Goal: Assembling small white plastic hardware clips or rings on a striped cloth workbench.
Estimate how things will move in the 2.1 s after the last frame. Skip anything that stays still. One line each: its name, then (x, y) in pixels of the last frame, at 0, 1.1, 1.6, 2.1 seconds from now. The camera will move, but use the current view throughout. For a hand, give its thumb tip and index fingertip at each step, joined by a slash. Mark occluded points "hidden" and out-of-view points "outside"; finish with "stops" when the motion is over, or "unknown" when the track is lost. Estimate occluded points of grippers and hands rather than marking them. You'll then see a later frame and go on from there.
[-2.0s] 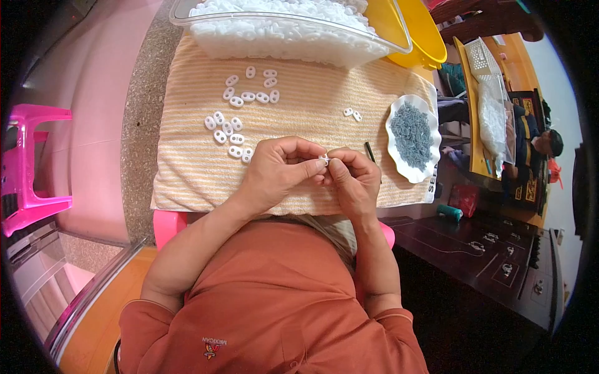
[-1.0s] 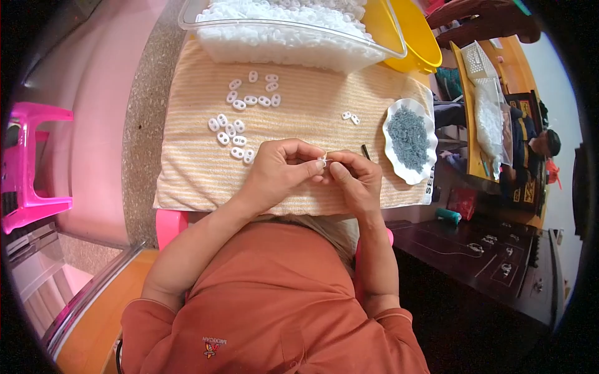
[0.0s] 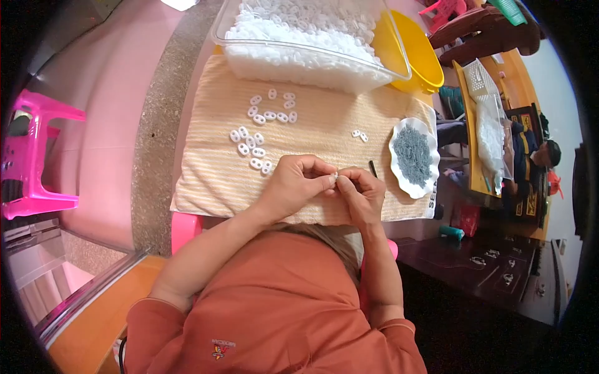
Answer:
small white plastic clip assembly: (334, 177) (340, 189) (340, 188) (337, 181)
white oval two-hole plastic piece: (293, 117) (293, 115) (303, 125) hidden
right hand: (340, 178)/(337, 177) (298, 122)/(302, 111) (309, 131)/(309, 120) (331, 162)/(324, 140)

